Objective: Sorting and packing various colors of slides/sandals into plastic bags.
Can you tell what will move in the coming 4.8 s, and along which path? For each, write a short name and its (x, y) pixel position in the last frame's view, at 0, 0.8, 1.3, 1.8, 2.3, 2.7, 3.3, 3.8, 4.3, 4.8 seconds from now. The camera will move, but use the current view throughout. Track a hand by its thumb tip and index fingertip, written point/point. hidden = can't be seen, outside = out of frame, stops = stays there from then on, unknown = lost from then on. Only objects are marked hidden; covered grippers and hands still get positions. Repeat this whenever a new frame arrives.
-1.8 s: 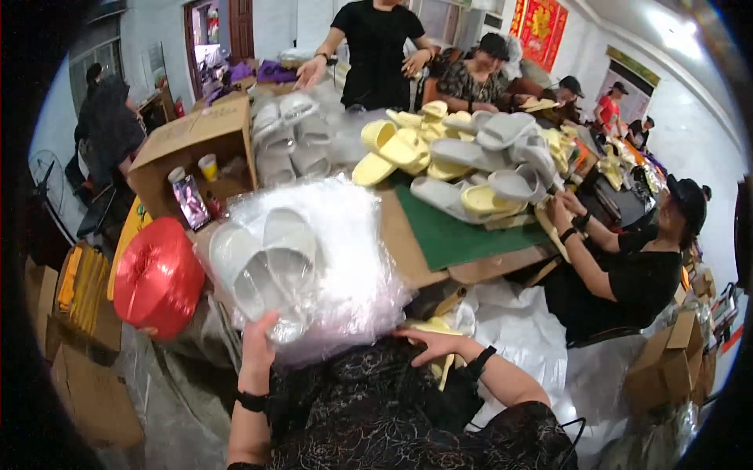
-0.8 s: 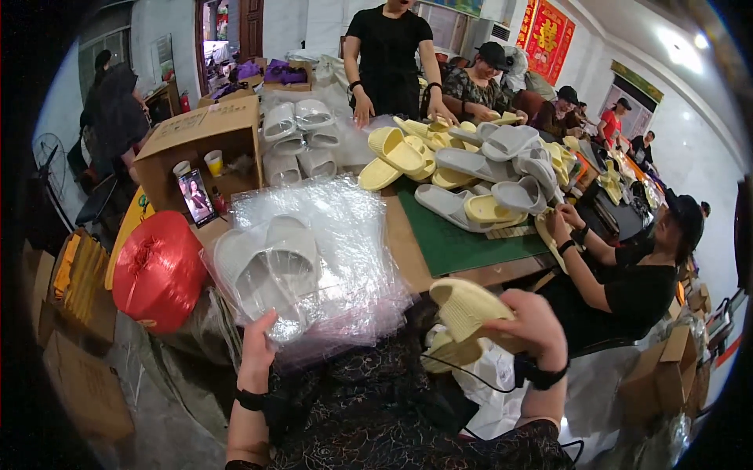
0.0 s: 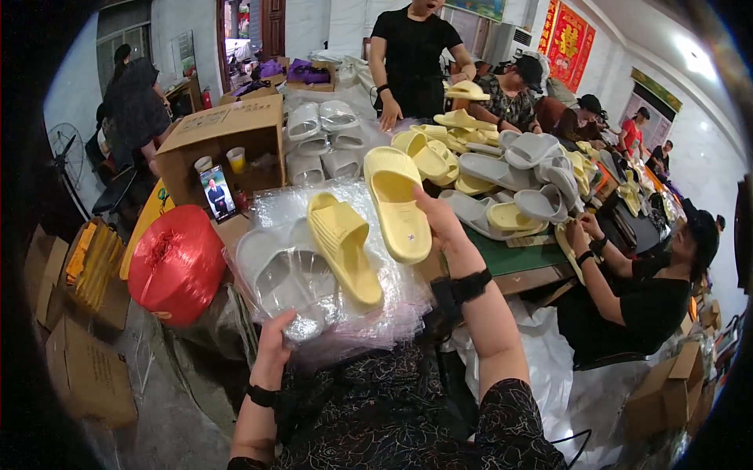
bagged pair of grey slides: (286, 276) (288, 276) (281, 274) (294, 274) (302, 270) (301, 264) (293, 276) (292, 274) (302, 271) (302, 273)
pair of yellow slides: (371, 226) (366, 247) (361, 244) (368, 240) (374, 239) (375, 239) (366, 238) (372, 244) (379, 239) (372, 238)
left hand: (291, 311)/(296, 304) (290, 314)/(295, 305) (283, 312)/(288, 301) (305, 309)/(310, 299) (307, 304)/(312, 294) (312, 299)/(319, 292) (294, 313)/(307, 309) (289, 312)/(297, 304) (301, 311)/(309, 305) (305, 308)/(311, 300)
right hand: (417, 186)/(397, 197) (361, 250)/(385, 240) (358, 249)/(374, 241) (376, 247)/(389, 235) (379, 246)/(393, 233) (382, 239)/(395, 226) (373, 254)/(379, 245) (366, 254)/(383, 243) (375, 251)/(388, 241) (379, 246)/(393, 234)

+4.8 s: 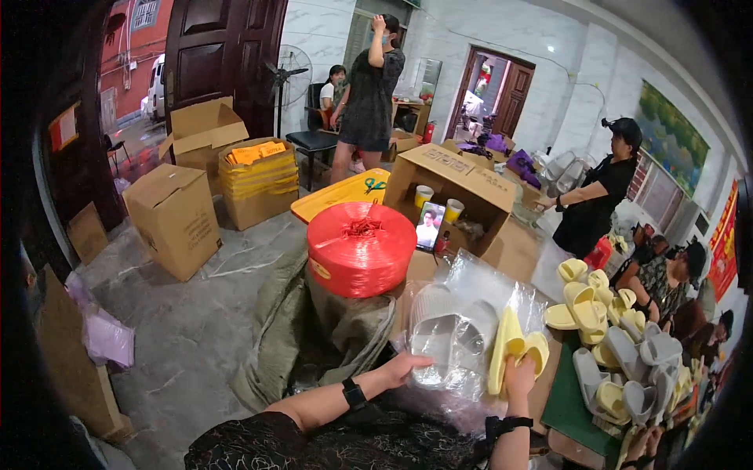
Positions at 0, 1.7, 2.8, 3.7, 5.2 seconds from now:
pair of yellow slides: (516, 349) (515, 346) (507, 354) (482, 355) (503, 424)
left hand: (431, 360)/(437, 358) (298, 325)/(304, 330) (455, 374)/(464, 351) (453, 372)/(462, 351) (453, 370)/(463, 364)
right hand: (512, 358)/(527, 356) (516, 349)/(528, 353) (505, 352)/(519, 353) (494, 352)/(509, 347) (510, 426)/(516, 417)

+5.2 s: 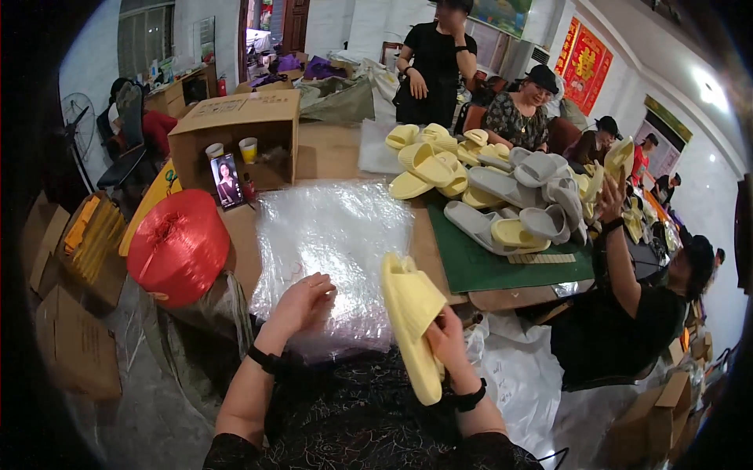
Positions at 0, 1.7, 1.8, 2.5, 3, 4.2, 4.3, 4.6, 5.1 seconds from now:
pair of yellow slides: (413, 320) (343, 287) (345, 283) (332, 235) (351, 240) (325, 246) (324, 246) (333, 248) (325, 263)
clear plastic bag: (333, 261) (334, 256) (334, 257) (323, 242) (332, 243) (329, 262) stops
yellow slide: hidden hidden hidden hidden hidden (420, 261) (420, 261) (420, 261) (402, 257)
left hand: (327, 300)/(332, 288) (351, 329)/(366, 320) (351, 331)/(368, 323) (344, 322)/(339, 281) (306, 301)/(300, 274) (304, 317)/(293, 282) (300, 319)/(289, 285) (292, 310)/(287, 282) (284, 315)/(284, 284)
right hand: (421, 318)/(421, 306) (357, 306)/(367, 302) (359, 302)/(369, 299) (338, 240)/(340, 243) (343, 250)/(343, 225) (331, 246)/(339, 249) (331, 245)/(337, 246) (324, 258)/(335, 235) (405, 273)/(424, 252)

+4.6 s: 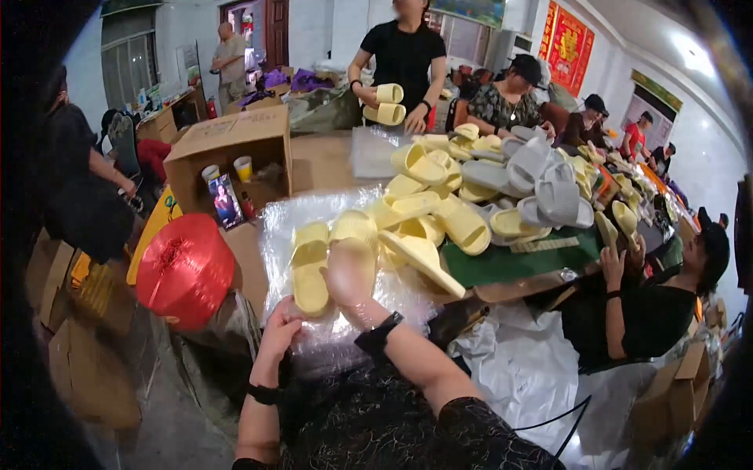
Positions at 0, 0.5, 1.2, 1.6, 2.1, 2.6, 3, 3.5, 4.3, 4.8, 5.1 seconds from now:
pair of yellow slides: (332, 258) (324, 273) (324, 273) (324, 273) (324, 273) (324, 273) (324, 273) (324, 273) (324, 273) (324, 273) (333, 269)
yellow slide: (421, 263) (399, 259) (413, 170) (393, 224) stops
left hand: (299, 323)/(292, 296) (292, 328)/(289, 298) (297, 326)/(295, 295) (300, 319)/(294, 297) (289, 328)/(279, 307) (287, 352)/(304, 336) (300, 358)/(302, 350) (279, 324)/(288, 331) (286, 309)/(271, 291) (334, 317)/(331, 292) (331, 317)/(328, 293)
right hand: (325, 269)/(333, 246) (403, 274)/(419, 252) (419, 202)/(431, 187) (380, 275)/(393, 250) (395, 302)/(406, 272) (426, 316)/(405, 305) (412, 329)/(406, 319) (407, 300)/(414, 302) (402, 293)/(411, 283) (394, 285)/(396, 269) (370, 297)/(382, 279)

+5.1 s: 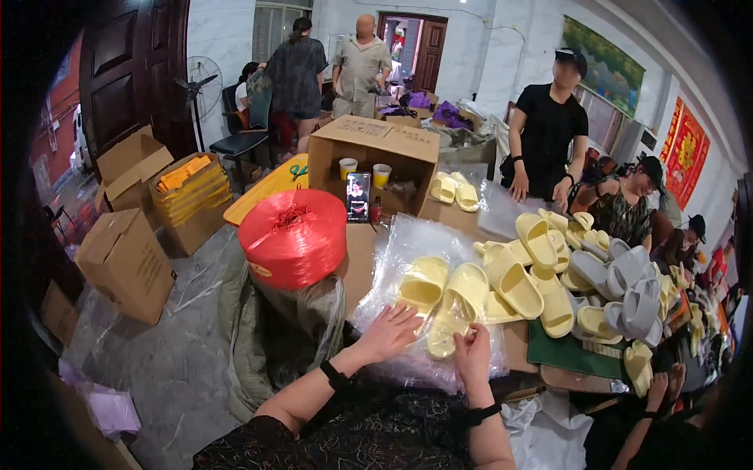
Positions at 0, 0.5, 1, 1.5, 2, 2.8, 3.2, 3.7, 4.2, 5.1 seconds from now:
pair of yellow slides: (441, 300) (438, 301) (440, 301) (444, 300) (465, 306) (371, 304) (254, 341) (289, 326) (296, 363) (296, 363)
clear plastic bag: (435, 300) (437, 303) (438, 303) (442, 300) (464, 306) (374, 301) (254, 341) (289, 326) (296, 363) (296, 363)
left hand: (414, 339)/(421, 317) (402, 320)/(380, 292) (406, 323)/(396, 294) (416, 314)/(406, 288) (422, 328)/(429, 305) (346, 350)/(347, 326) (235, 366)/(233, 347) (283, 321)/(291, 319) (295, 369)/(287, 377) (421, 343)/(427, 320)
right hand: (456, 337)/(473, 326) (452, 332)/(475, 323) (453, 336)/(471, 325) (463, 337)/(475, 324) (469, 346)/(481, 328) (423, 368)/(436, 330) (466, 332)/(474, 321) (456, 339)/(467, 324) (457, 339)/(469, 325) (527, 299)/(541, 294)

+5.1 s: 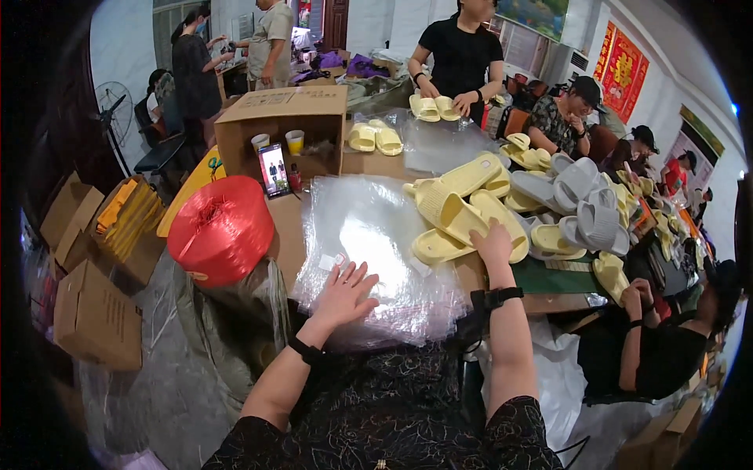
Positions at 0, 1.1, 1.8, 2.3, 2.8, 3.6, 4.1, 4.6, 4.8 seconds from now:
yellow slide: (454, 215) (377, 244) (357, 259) (384, 240) (400, 230) (470, 297) (408, 337) (366, 251) (363, 226)
yellow slide: (424, 193) (408, 210) (406, 242) (431, 226) (442, 222) (487, 308) (437, 308) (404, 261) (397, 234)
clear plastic bag: (371, 253) (371, 253) (371, 253) (371, 253) (371, 253) (365, 257) (384, 239) (400, 245) (396, 244)
left hand: (375, 301)/(375, 276) (378, 301)/(377, 274) (378, 303)/(375, 278) (381, 302)/(378, 275) (380, 304)/(378, 275) (371, 291)/(372, 279) (374, 292)/(382, 275) (396, 311)/(412, 293) (385, 314)/(400, 296)
right hand: (476, 231)/(490, 223) (411, 216)/(429, 191) (382, 247)/(395, 242) (409, 231)/(419, 235) (420, 219)/(432, 224) (482, 301)/(481, 291) (413, 328)/(426, 330) (386, 277)/(384, 265) (373, 249)/(371, 244)

